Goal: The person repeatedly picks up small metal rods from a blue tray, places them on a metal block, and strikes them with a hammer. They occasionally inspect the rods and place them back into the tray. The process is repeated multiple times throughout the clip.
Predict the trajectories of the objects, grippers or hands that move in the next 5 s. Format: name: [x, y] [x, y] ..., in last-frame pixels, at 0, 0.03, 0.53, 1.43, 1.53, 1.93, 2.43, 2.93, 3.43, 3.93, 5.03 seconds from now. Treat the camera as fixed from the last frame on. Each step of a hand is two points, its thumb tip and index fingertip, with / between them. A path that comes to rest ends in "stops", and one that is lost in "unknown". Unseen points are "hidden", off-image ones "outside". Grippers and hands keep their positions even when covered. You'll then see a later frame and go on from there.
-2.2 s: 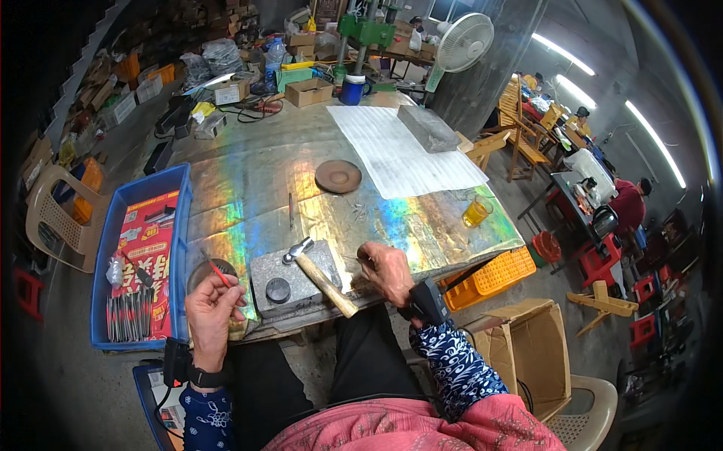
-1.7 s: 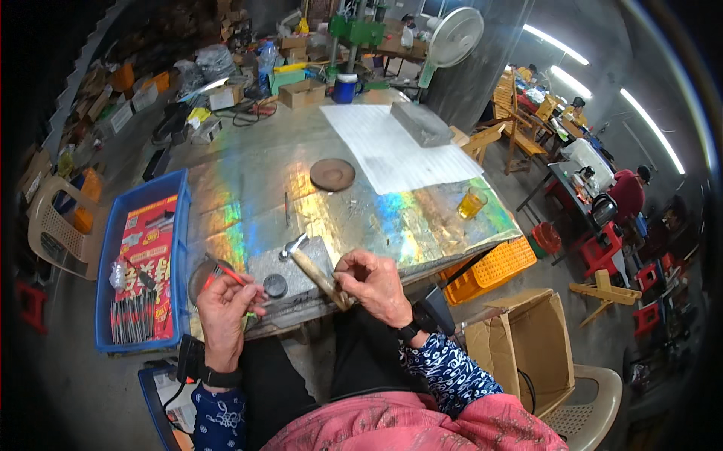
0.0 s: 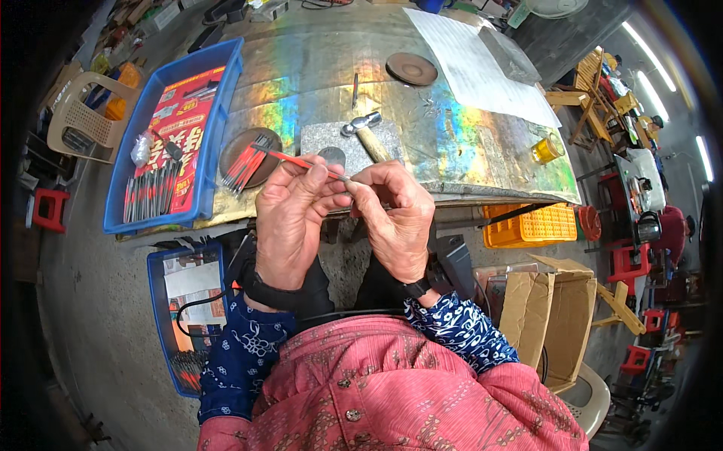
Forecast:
ball-peen hammer with wooden handle: [374, 145] [374, 145] [378, 151] [376, 151] [376, 151] [393, 134] [403, 126] [398, 118] [410, 115] [400, 141] [381, 150]
red-handled metal rod: [300, 162] [300, 163] [289, 130] [309, 134] [315, 137] [334, 147] [339, 146] [340, 146] [340, 144] [244, 137] hidden
left hand: [312, 168]/[319, 159] [312, 168]/[318, 159] [309, 141]/[308, 133] [323, 148]/[324, 142] [326, 150]/[327, 145] [335, 153]/[332, 145] [336, 155]/[332, 144] [336, 154]/[333, 145] [337, 154]/[333, 144] [250, 155]/[246, 137] [214, 167]/[217, 162]
right hand: [353, 185]/[361, 185] [351, 186]/[359, 185] [395, 178]/[402, 161] [389, 187]/[398, 159] [390, 187]/[398, 159] [424, 163]/[425, 144] [447, 174]/[453, 141] [441, 165]/[442, 136] [444, 168]/[445, 144] [422, 169]/[426, 147] [399, 187]/[405, 155]

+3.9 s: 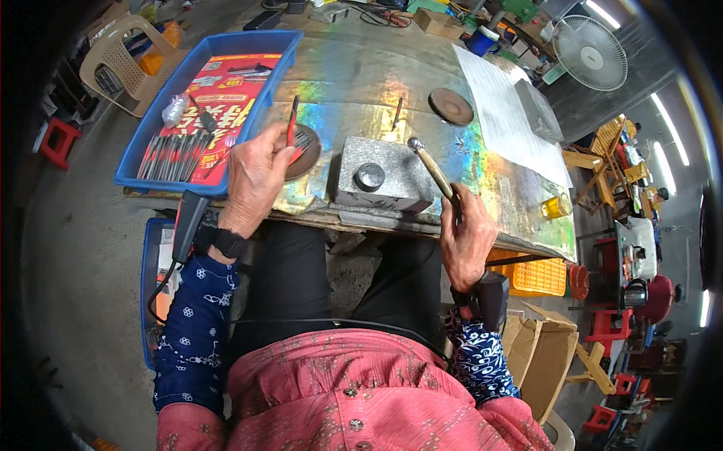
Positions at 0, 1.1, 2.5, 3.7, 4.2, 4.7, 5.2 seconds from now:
ball-peen hammer with wooden handle: [435, 173] [412, 175] [419, 182] stops
red-handled metal rod: hidden hidden hidden hidden [204, 123] [226, 111] [327, 157]
left hand: [292, 148]/[293, 129] [250, 149]/[255, 146] [201, 151]/[200, 144] [197, 144]/[197, 135] [201, 135]/[199, 128] [239, 130]/[241, 118] [341, 173]/[345, 163]
right hand: [449, 203]/[457, 183] [421, 215]/[434, 186] [455, 191]/[459, 186] [436, 163]/[440, 165] [455, 186]/[460, 182] [459, 189]/[459, 182] [402, 218]/[402, 211]

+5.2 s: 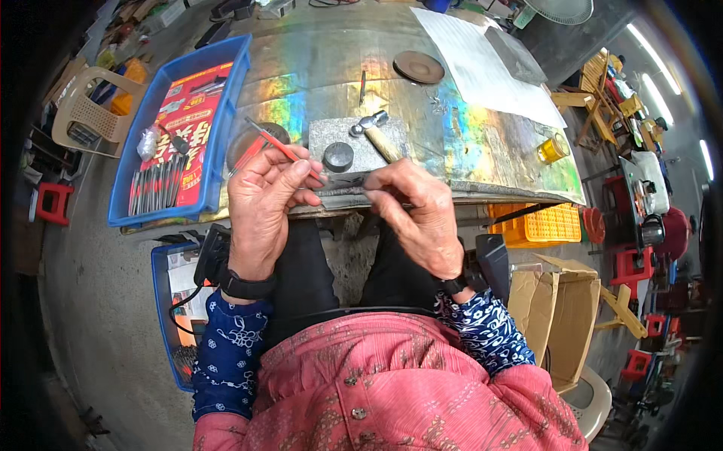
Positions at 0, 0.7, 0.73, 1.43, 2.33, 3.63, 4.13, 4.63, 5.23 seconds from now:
ball-peen hammer with wooden handle: [383, 144] [383, 144] [383, 144] [383, 144] [384, 147] [411, 128] [393, 123] [451, 89] [415, 133]
red-handled metal rod: [285, 150] [299, 164] [299, 164] [300, 169] [312, 129] [344, 142] [346, 142] [346, 142] [285, 113]
left hand: [301, 161]/[305, 150] [309, 174]/[315, 161] [310, 175]/[315, 161] [317, 176]/[319, 167] [328, 142]/[329, 135] [343, 150]/[340, 140] [342, 150]/[341, 139] [342, 150]/[341, 139] [298, 136]/[299, 122]
right hand: [377, 192]/[375, 184] [354, 198]/[354, 188] [353, 197]/[354, 188] [355, 200]/[359, 193] [403, 177]/[410, 154] [439, 174]/[446, 143] [432, 172]/[429, 133] [471, 146]/[475, 106] [437, 166]/[440, 141]

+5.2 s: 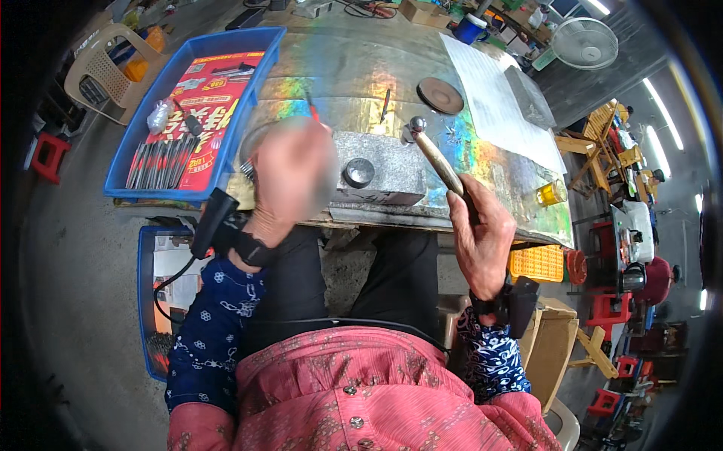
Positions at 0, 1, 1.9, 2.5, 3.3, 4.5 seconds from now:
ball-peen hammer with wooden handle: [438, 163] [402, 166] [401, 165] [407, 174] stops
red-handled metal rod: [315, 117] [275, 145] hidden hidden hidden hidden
red-handled metal rod: hidden hidden hidden hidden [174, 129] [314, 137]
left hand: [324, 143]/[326, 129] [261, 171]/[263, 164] [188, 169]/[182, 159] [179, 172]/[176, 162] [170, 138]/[169, 134] [322, 148]/[325, 141]
right hand: [453, 198]/[459, 175] [419, 211]/[424, 176] [415, 203]/[425, 175] [456, 181]/[461, 173] [461, 166]/[463, 168] [468, 184]/[469, 184]

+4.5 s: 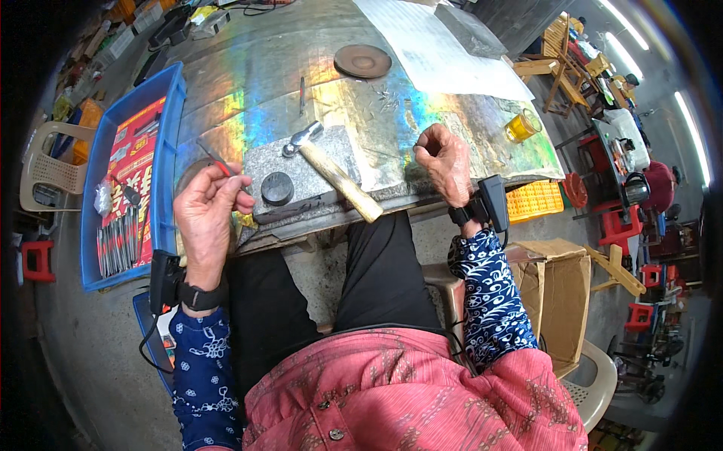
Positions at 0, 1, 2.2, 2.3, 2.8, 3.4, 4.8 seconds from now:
ball-peen hammer with wooden handle: [333, 173] [333, 173] [333, 173] [333, 173] [333, 173] [327, 162] [332, 154]
red-handled metal rod: [225, 169] [240, 202] [242, 216] [242, 216] [240, 201] [248, 164] [281, 171]
left hand: [236, 177]/[238, 168] [257, 210]/[259, 195] [261, 222]/[262, 210] [261, 223]/[262, 211] [255, 204]/[261, 195] [263, 174]/[265, 166] [281, 179]/[273, 170]
right hand: [419, 148]/[420, 148] [316, 229]/[302, 219] [304, 234]/[307, 226] [305, 236]/[308, 227] [301, 223]/[305, 216] [353, 199]/[351, 168] [386, 203]/[387, 158]

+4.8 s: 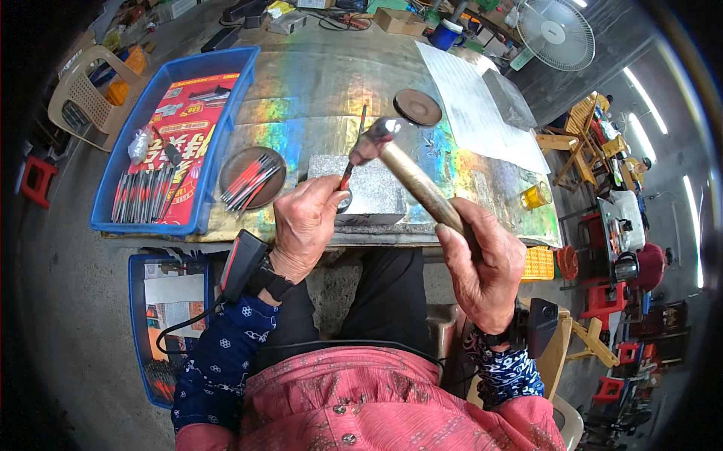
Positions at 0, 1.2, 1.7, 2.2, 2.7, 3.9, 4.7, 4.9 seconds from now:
ball-peen hammer with wooden handle: [416, 183] [428, 178] [390, 189] [376, 188] [375, 188] [384, 201] stops
red-handled metal rod: [345, 183] [334, 172] [245, 164] [251, 171] hidden hidden hidden hidden
red-handled metal rod: hidden hidden hidden hidden hidden [158, 146] [293, 154] [305, 161]
left hand: [342, 189]/[338, 180] [333, 182]/[334, 173] [260, 176]/[261, 166] [237, 193]/[238, 187] [221, 182]/[225, 177] [160, 156]/[162, 149] [301, 165]/[305, 158] [313, 173]/[316, 165]
right hand: [449, 230]/[460, 198] [448, 221]/[452, 200] [412, 219]/[415, 193] [395, 227]/[400, 194] [395, 228]/[400, 194] [443, 206]/[446, 200] [438, 171]/[444, 178] [442, 176]/[447, 176]

